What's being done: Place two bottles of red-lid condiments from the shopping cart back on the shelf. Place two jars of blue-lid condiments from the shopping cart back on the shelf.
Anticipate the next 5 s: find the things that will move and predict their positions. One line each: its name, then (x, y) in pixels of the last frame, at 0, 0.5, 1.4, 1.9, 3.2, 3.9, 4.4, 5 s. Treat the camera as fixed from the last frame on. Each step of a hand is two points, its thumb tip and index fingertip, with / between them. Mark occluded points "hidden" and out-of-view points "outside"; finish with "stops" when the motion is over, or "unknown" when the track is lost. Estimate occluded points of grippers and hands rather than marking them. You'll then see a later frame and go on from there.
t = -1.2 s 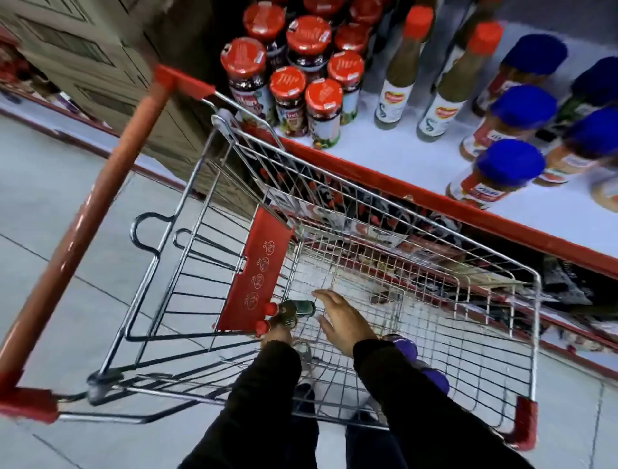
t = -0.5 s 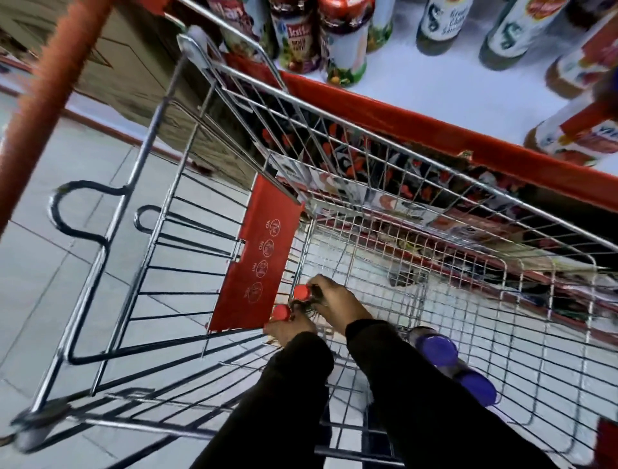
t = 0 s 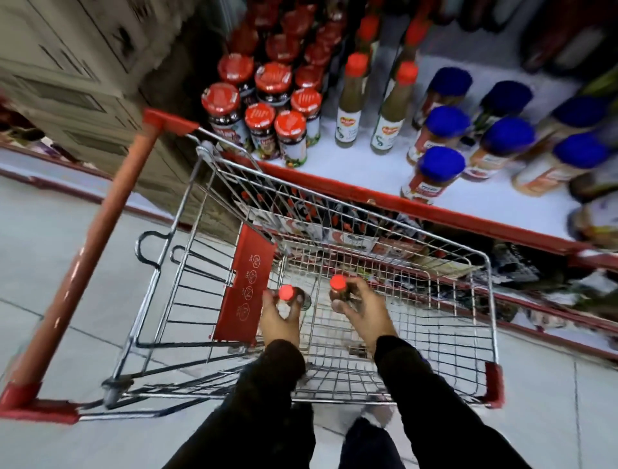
green sauce bottle with red cap: (294, 297) (314, 208) (339, 134) (338, 143) stops
green sauce bottle with red cap: (342, 292) (381, 214) (383, 152) stops
dark condiment jar with blue lid: (383, 342) (383, 342) (383, 342) (383, 342) (386, 320) (480, 246) (510, 184) (497, 187)
orange condiment jar with blue lid: (409, 365) (409, 365) (409, 365) (409, 365) (427, 336) (554, 276) (567, 201) (569, 205)
left hand: (299, 299)/(286, 299) (331, 206)/(317, 200) (346, 133)/(334, 117) (353, 257)/(348, 235) (391, 336)/(378, 312) (494, 267)/(466, 236) (527, 202)/(500, 174) (502, 199)/(487, 182)
right hand: (334, 305)/(340, 282) (366, 220)/(391, 204) (373, 160)/(397, 141) (397, 287)/(410, 262) (417, 352)/(432, 330) (550, 295)/(590, 265) (562, 211)/(601, 190) (572, 215)/outside

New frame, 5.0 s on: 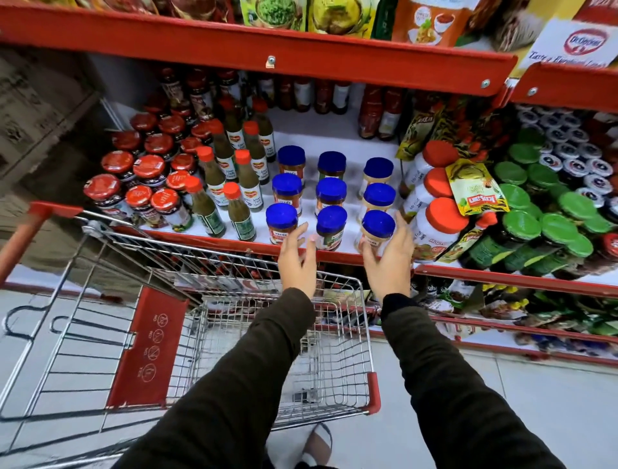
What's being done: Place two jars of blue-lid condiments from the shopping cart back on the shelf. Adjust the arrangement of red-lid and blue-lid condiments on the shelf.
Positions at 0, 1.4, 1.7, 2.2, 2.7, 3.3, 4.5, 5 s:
left hand: (312, 236)/(307, 225) (210, 198)/(190, 196) (201, 203)/(200, 190) (205, 202)/(196, 189) (202, 207)/(194, 191) (284, 228)/(287, 220) (343, 246)/(342, 244) (361, 219)/(381, 218)
right hand: (365, 240)/(396, 215) (226, 206)/(230, 191) (221, 201)/(230, 190) (225, 208)/(231, 183) (227, 210)/(234, 183) (332, 206)/(347, 198) (402, 243)/(390, 239) (405, 235)/(387, 228)

